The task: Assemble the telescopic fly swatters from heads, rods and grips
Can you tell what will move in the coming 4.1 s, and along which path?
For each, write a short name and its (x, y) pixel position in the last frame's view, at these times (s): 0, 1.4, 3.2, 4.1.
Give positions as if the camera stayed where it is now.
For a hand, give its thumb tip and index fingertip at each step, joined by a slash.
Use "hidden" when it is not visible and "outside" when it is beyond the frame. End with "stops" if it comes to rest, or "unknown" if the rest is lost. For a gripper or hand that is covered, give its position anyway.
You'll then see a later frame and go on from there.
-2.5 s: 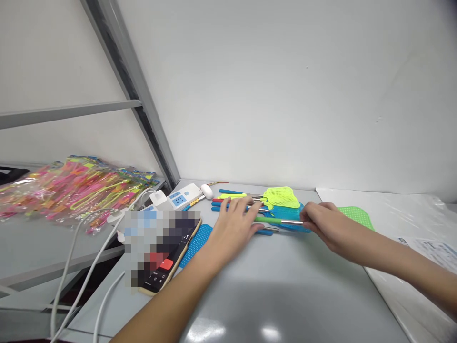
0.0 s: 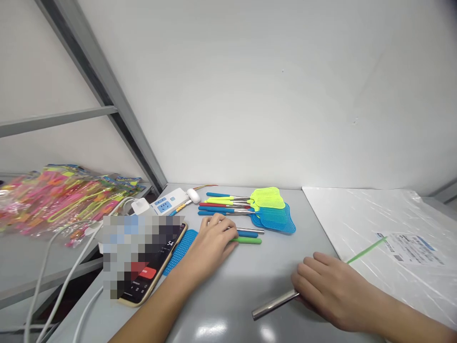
green fly swatter head: (366, 252) (382, 287) hidden (188, 264)
green handle grip: (247, 240) (247, 251) (247, 251) hidden
telescopic metal rod: (287, 298) (277, 292) outside (194, 324)
left hand: (238, 242)/(237, 242) (283, 297)/(272, 288) (227, 335)/(219, 337) outside
right hand: (303, 286)/(307, 296) (300, 289)/(296, 296) unknown

